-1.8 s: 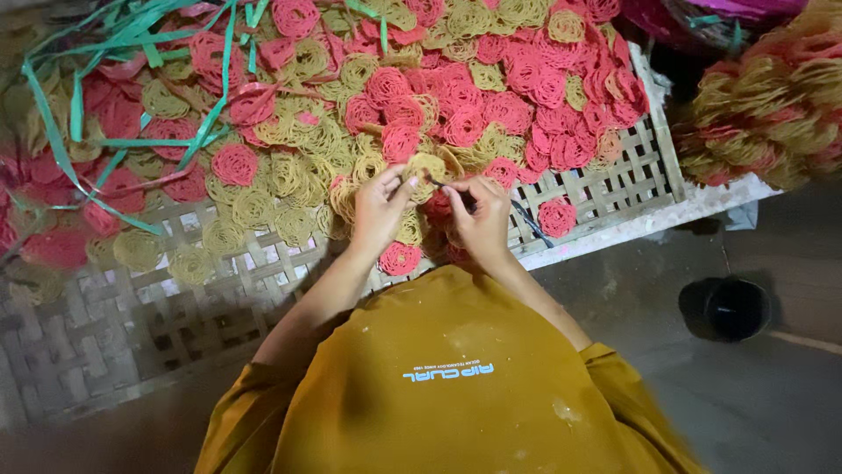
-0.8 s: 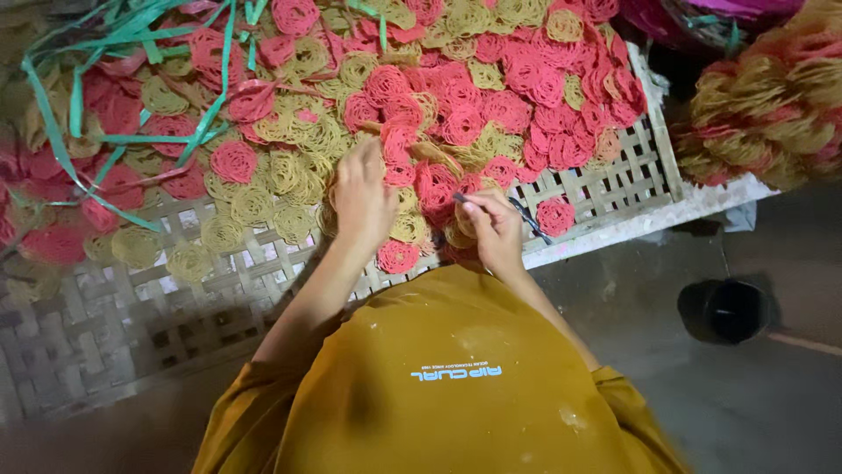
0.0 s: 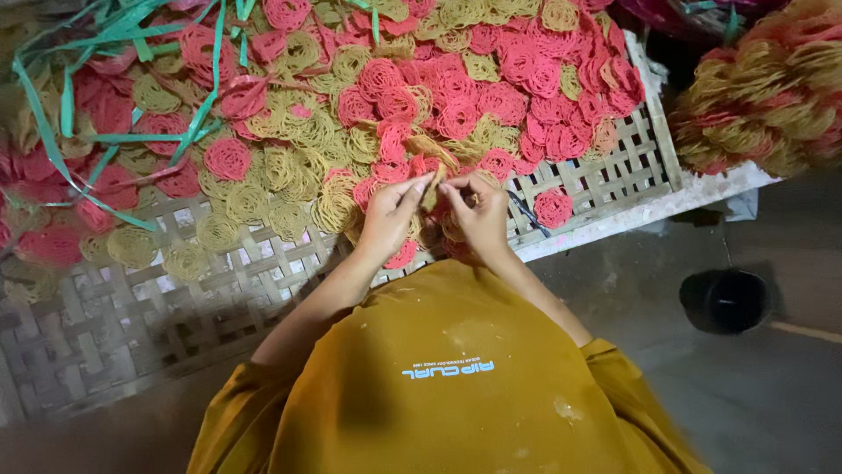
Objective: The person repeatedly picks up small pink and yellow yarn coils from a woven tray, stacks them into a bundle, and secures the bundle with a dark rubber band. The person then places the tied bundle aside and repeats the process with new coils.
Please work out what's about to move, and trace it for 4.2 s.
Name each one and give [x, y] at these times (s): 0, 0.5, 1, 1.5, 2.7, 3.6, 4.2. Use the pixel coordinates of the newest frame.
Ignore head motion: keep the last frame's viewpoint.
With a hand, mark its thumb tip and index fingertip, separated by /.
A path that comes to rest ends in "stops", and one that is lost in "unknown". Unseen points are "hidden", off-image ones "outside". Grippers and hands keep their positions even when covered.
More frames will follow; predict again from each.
bundle of yellow and pink coils on a dark band: [451, 224] [460, 218] [447, 222] [445, 216] [440, 215] [474, 225] [459, 222]
yellow coil: hidden hidden [377, 176] [400, 196] [400, 193] [479, 211] hidden
left hand: [427, 185]/[435, 168] [449, 208]/[460, 177] [385, 199]/[393, 185] [402, 189]/[399, 166] [387, 171]/[402, 158] [470, 204]/[492, 192] [394, 210]/[403, 196]
right hand: [444, 185]/[446, 181] [472, 194]/[465, 190] [442, 202]/[443, 198] [433, 197]/[438, 196] [420, 201]/[429, 203] [503, 211]/[506, 185] [460, 198]/[455, 191]

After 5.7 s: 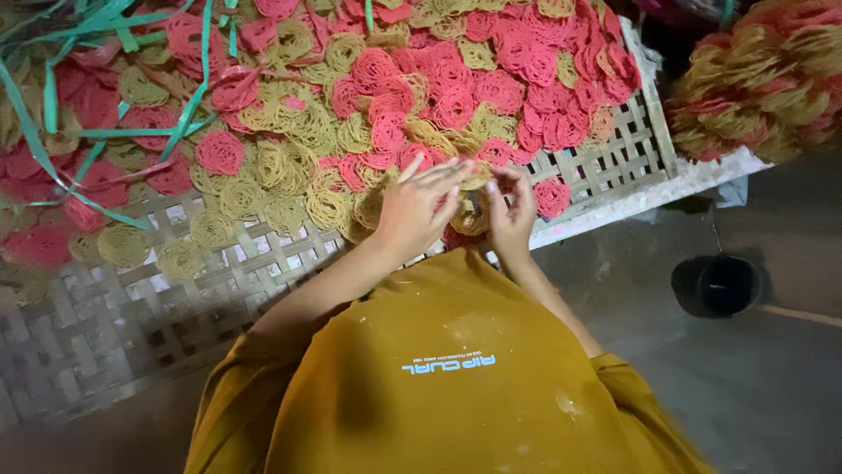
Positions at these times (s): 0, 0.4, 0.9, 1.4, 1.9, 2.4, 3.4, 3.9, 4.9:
bundle of yellow and pink coils on a dark band: [470, 211] [480, 213] [460, 215] [465, 208] [450, 219] [455, 219] [455, 217] [452, 223] [487, 230]
yellow coil: hidden hidden hidden hidden hidden [345, 180] [432, 195] hidden hidden
left hand: [455, 192]/[469, 166] [480, 191]/[499, 171] [419, 134]/[418, 129] [334, 197]/[329, 191] [349, 203]/[350, 190] [348, 175]/[355, 161] [421, 190]/[435, 174] [438, 207]/[446, 183] [422, 184]/[427, 177]
right hand: [489, 184]/[491, 172] [490, 196]/[488, 183] [474, 219]/[458, 203] [439, 259]/[425, 248] [429, 218]/[421, 216] [426, 209]/[421, 207] [439, 202]/[452, 175] [459, 212]/[450, 210] [474, 195]/[476, 193]

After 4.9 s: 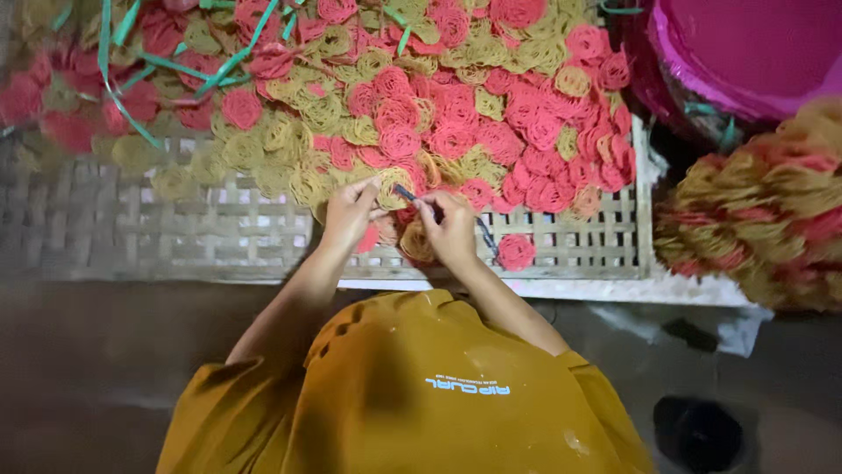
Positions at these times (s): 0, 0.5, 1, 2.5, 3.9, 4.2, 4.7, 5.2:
bundle of yellow and pink coils on a dark band: [420, 238] [429, 258] [415, 227] [408, 229] [414, 228] [407, 226] [407, 230] [405, 233]
pink coil: [364, 237] [364, 237] [364, 237] hidden hidden hidden [367, 222] [381, 208]
pink coil: hidden hidden hidden [393, 176] [408, 207] [405, 222] hidden hidden
yellow coil: [393, 187] [419, 226] [418, 201] hidden hidden hidden hidden hidden
left hand: [378, 178]/[388, 176] [405, 233]/[413, 218] [409, 220]/[421, 204] [378, 183]/[388, 165] [393, 189]/[399, 182] [394, 191]/[402, 183] [350, 229]/[356, 208] [366, 201]/[376, 184]
right hand: [417, 202]/[420, 202] [423, 230]/[426, 231] [429, 221]/[427, 192] [402, 192]/[406, 191] [424, 203]/[412, 190] [432, 222]/[419, 203] [409, 209]/[409, 208] [395, 209]/[401, 208]

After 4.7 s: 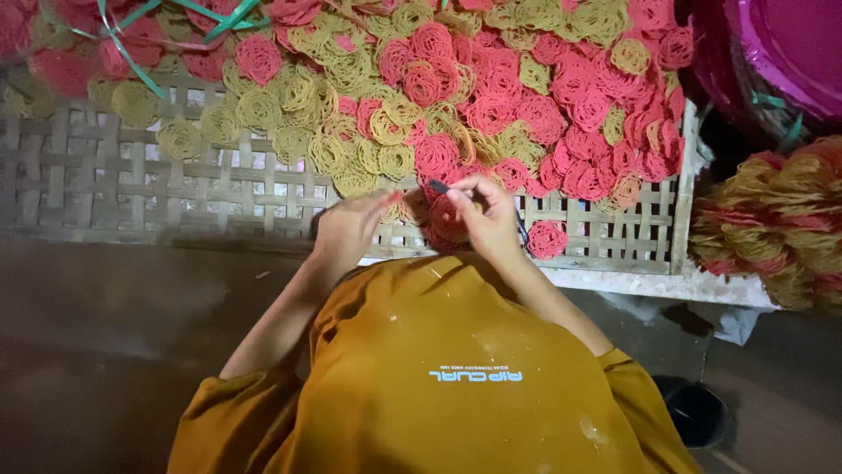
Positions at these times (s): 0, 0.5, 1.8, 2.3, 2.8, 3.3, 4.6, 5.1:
bundle of yellow and pink coils on a dark band: [447, 217] [447, 221] [447, 222] [465, 216] [456, 206] [619, 217] [585, 209] [596, 210]
pink coil: [393, 199] [415, 186] [429, 197] hidden hidden hidden hidden hidden
left hand: [381, 209]/[389, 186] [405, 182]/[416, 163] [409, 205]/[422, 180] [422, 195]/[422, 192] [415, 172]/[414, 165] [571, 182]/[574, 177] [553, 132]/[552, 118] [559, 144]/[552, 142]
right hand: [452, 195]/[452, 193] [438, 194]/[444, 193] [435, 198]/[442, 197] [469, 200]/[473, 181] [553, 197]/[553, 198] [730, 225]/[730, 226] [592, 167]/[591, 168] [597, 161]/[600, 161]

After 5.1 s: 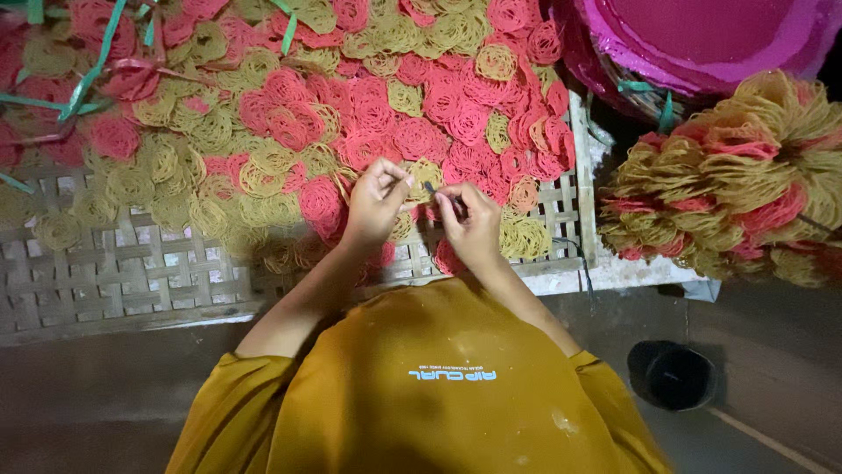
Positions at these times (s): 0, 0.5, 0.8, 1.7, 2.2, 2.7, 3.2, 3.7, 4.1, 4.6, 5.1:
bundle of yellow and pink coils on a dark band: [450, 244] [452, 242] [456, 241] [465, 232] [455, 236] [458, 240] [459, 240] [453, 236] stops
yellow coil: [421, 180] [431, 179] [447, 181] hidden hidden hidden hidden hidden hidden hidden hidden
yellow coil: hidden hidden hidden hidden hidden hidden [389, 158] [423, 176] [449, 204] hidden hidden
left hand: [410, 179]/[404, 177] [419, 182]/[415, 178] [437, 193]/[431, 186] [465, 207]/[468, 201] [368, 175]/[367, 162] [370, 171]/[381, 145] [380, 163]/[376, 146] [417, 186]/[427, 162] [437, 195]/[452, 186] [458, 203]/[464, 175] [391, 199]/[405, 181]
right hand: [441, 194]/[444, 194] [442, 197]/[443, 196] [452, 192]/[456, 194] [481, 212]/[482, 205] [455, 206]/[449, 200] [446, 205]/[444, 199] [447, 199]/[447, 194] [439, 189]/[441, 187] [458, 203]/[462, 178] [471, 213]/[472, 198] [452, 209]/[451, 203]

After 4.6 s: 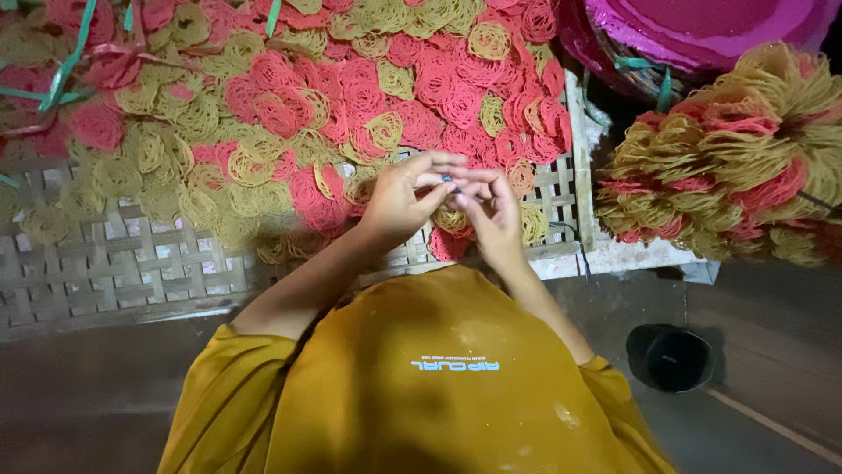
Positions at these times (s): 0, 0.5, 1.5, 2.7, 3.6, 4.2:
yellow coil: hidden hidden hidden [381, 134] [418, 169] hidden
left hand: [450, 186]/[455, 157] [383, 185]/[397, 165] [425, 191]/[437, 179] [376, 140]/[391, 126] [416, 180]/[436, 163] [442, 193]/[451, 178]
right hand: [464, 197]/[465, 181] [444, 193]/[444, 187] [451, 199]/[449, 186] [436, 182]/[432, 169] [434, 180]/[448, 175] [458, 199]/[455, 190]

